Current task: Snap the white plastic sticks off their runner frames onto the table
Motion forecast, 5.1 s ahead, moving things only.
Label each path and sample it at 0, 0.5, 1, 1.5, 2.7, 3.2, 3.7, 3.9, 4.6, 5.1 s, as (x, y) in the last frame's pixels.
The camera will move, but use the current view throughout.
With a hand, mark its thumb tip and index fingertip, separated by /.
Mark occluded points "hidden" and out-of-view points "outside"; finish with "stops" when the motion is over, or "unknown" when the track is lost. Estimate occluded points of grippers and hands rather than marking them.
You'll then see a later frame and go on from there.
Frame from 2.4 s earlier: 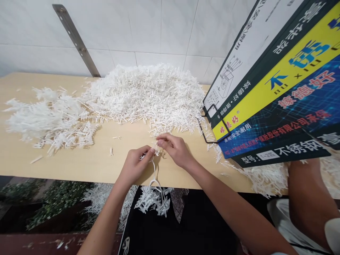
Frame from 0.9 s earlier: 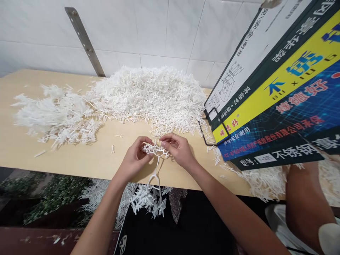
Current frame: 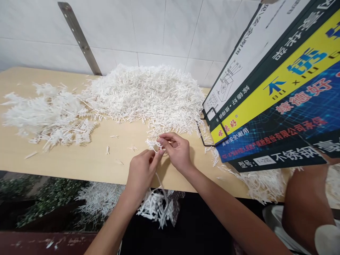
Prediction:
left hand: (162, 151)/(157, 164) (160, 146)/(157, 151) (161, 148)/(159, 154) (165, 151)/(164, 157) (157, 145)/(156, 153) (158, 144)/(155, 154) (160, 145)/(158, 154) (160, 147)/(157, 156) (162, 145)/(160, 150) (162, 146)/(159, 155)
right hand: (159, 139)/(159, 137) (162, 139)/(161, 139) (173, 131)/(172, 136) (167, 133)/(168, 143) unknown

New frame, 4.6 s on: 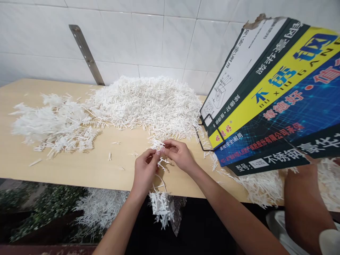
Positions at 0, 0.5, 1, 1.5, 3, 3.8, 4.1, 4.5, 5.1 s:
left hand: (162, 150)/(161, 155) (162, 151)/(160, 160) (159, 152)/(155, 160) (164, 153)/(162, 160) (161, 151)/(159, 161) (159, 151)/(158, 159) (162, 150)/(160, 157) (163, 154)/(159, 164) (170, 157)/(163, 169)
right hand: (160, 149)/(161, 145) (160, 150)/(171, 160) (176, 135)/(175, 140) (161, 152)/(160, 150) (173, 140)/(167, 138) (179, 136)/(176, 141) (161, 150)/(159, 151) (184, 136)/(181, 143) (168, 145)/(172, 157)

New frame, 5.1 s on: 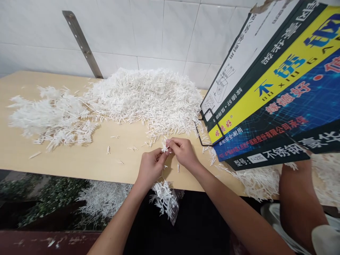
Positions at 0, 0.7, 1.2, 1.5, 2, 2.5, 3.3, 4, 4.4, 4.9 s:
white plastic runner frame with sticks: (163, 178) (164, 177) (162, 177) (162, 179) (161, 181) (161, 182) (146, 218) (129, 225) (117, 205) (138, 169)
left hand: (168, 151)/(160, 163) (167, 154)/(159, 164) (166, 150)/(162, 161) (169, 155)/(162, 165) (166, 155)/(161, 166) (166, 156)/(160, 166) (148, 191)/(146, 208) (127, 205)/(136, 213) (106, 178)/(116, 179) (125, 122)/(136, 124)
right hand: (166, 139)/(170, 151) (170, 135)/(173, 148) (158, 150)/(156, 149) (165, 144)/(166, 148) (171, 135)/(169, 128) (177, 133)/(175, 137) (150, 150)/(145, 152) (92, 159)/(85, 163) (129, 159)/(121, 167) (146, 161)/(143, 160)

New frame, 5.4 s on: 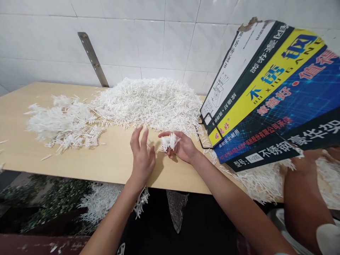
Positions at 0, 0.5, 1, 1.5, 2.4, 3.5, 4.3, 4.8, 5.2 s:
white plastic runner frame with sticks: (157, 164) (160, 170) (158, 174) (159, 173) (160, 175) stops
left hand: (154, 146)/(151, 132) (164, 152)/(166, 153) (158, 150)/(160, 155) (161, 149)/(162, 141) (163, 151)/(165, 154) (161, 151)/(161, 157) stops
right hand: (171, 134)/(160, 137) (165, 138)/(163, 135) (157, 150)/(157, 146) (160, 143)/(159, 146) (162, 140)/(164, 143) (171, 132)/(168, 137) (164, 140)/(160, 138) (171, 130)/(169, 138) (170, 134)/(167, 130)

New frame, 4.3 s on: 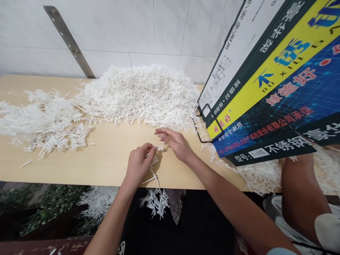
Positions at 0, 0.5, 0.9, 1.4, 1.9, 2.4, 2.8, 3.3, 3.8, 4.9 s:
white plastic runner frame with sticks: (155, 175) (155, 176) (156, 176) (155, 175) (154, 170) (149, 165) (147, 164) (150, 165) stops
left hand: (156, 147)/(156, 152) (156, 148)/(156, 153) (157, 148)/(156, 154) (157, 148)/(156, 155) (153, 144)/(148, 138) (149, 142)/(142, 132) (146, 143)/(148, 140) (156, 147)/(156, 157) (152, 147)/(156, 149) (153, 147)/(153, 154)
right hand: (159, 137)/(155, 135) (167, 126)/(166, 133) (166, 129)/(163, 125) (168, 129)/(166, 126) (164, 135)/(157, 133) (157, 141)/(155, 137) (160, 144)/(154, 143) (153, 142)/(155, 146) (157, 137)/(154, 132) (161, 133)/(158, 128)

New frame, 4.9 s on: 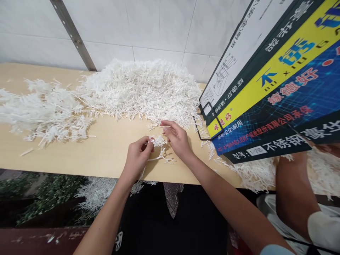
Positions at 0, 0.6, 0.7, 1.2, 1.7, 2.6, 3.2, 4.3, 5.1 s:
left hand: (154, 142)/(154, 149) (160, 144)/(159, 152) (158, 144)/(157, 152) (159, 141)/(159, 147) (159, 143)/(160, 143) (156, 140)/(152, 133) (157, 138)/(154, 139) (158, 142)/(156, 142) (155, 142)/(150, 134)
right hand: (163, 129)/(160, 124) (168, 126)/(171, 137) (174, 121)/(174, 131) (161, 133)/(159, 133) (166, 128)/(165, 119) (166, 129)/(159, 130) (160, 130)/(161, 132) (163, 134)/(157, 127) (157, 142)/(154, 138)

